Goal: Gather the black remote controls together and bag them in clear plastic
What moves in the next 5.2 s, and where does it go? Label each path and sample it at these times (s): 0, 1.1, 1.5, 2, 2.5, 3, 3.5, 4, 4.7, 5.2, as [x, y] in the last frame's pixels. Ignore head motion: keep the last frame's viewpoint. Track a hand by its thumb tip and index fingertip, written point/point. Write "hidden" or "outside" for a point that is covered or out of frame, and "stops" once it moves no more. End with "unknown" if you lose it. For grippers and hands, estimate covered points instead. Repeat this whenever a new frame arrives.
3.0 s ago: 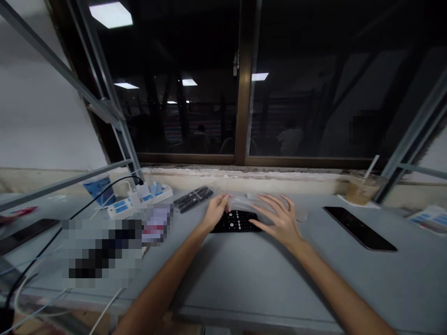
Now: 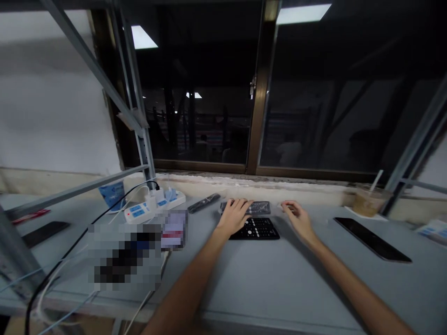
black remote control: [246, 207] [250, 212] [255, 217] [258, 215] [262, 206] [272, 211] [255, 235] [255, 243] stops
clear plastic sleeve: [246, 207] [255, 215] [260, 220] [260, 219] [253, 210] [229, 214] [232, 210] [238, 212] [239, 208] [273, 216]
left hand: [251, 216]/[253, 202] [249, 217]/[253, 205] [257, 223]/[257, 209] [259, 223]/[262, 206] [236, 209]/[243, 197] [226, 210]/[222, 215] [225, 213]/[223, 218] [226, 214]/[223, 220] [227, 209]/[224, 210] [262, 221]/[261, 214]
right hand: [284, 206]/[281, 206] [279, 214]/[275, 212] [287, 212]/[281, 218] [280, 214]/[276, 217] [289, 205]/[282, 207] [294, 204]/[289, 210] [273, 223]/[270, 225] [275, 244]/[271, 235] [275, 240]/[274, 234] [274, 219]/[271, 207]

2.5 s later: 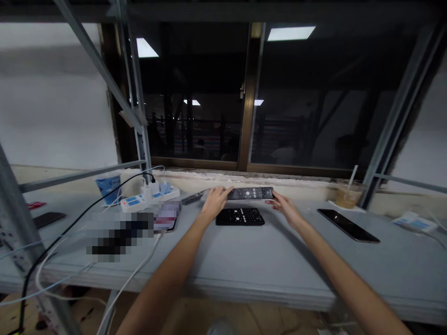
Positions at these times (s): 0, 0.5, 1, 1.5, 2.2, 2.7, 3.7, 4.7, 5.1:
black remote control: [249, 194] [258, 198] [242, 218] [242, 227] [243, 228] stops
clear plastic sleeve: [239, 194] [220, 203] [222, 199] [227, 201] [228, 198] [255, 199] [271, 185] [270, 200] [265, 200]
left hand: [226, 198]/[233, 187] [217, 200]/[214, 206] [217, 204]/[215, 209] [218, 205]/[215, 211] [218, 199]/[216, 202] [249, 207]/[249, 202] [211, 196]/[209, 193] [203, 203]/[197, 197] [202, 203]/[195, 197]
right hand: [272, 192]/[268, 195] [278, 193]/[274, 198] [258, 207]/[256, 210] [259, 226]/[258, 220] [259, 222]/[260, 219] [259, 204]/[257, 194] [285, 196]/[281, 191] [279, 208]/[282, 200] [280, 201]/[283, 192]

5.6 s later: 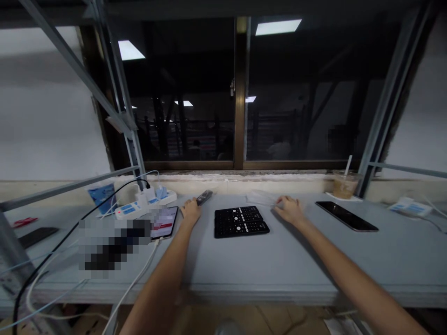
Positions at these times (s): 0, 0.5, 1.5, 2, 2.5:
black remote in plastic sleeve: [198, 201] [205, 203] [228, 197] [204, 204] [204, 205]
left hand: [200, 206]/[197, 201] [205, 209]/[199, 201] [224, 205]/[221, 195] [208, 208]/[202, 204] [215, 202]/[213, 197]
right hand: [277, 206]/[277, 203] [271, 201]/[268, 201] [274, 189]/[272, 188] [272, 196]/[272, 195] [271, 204]/[270, 204]

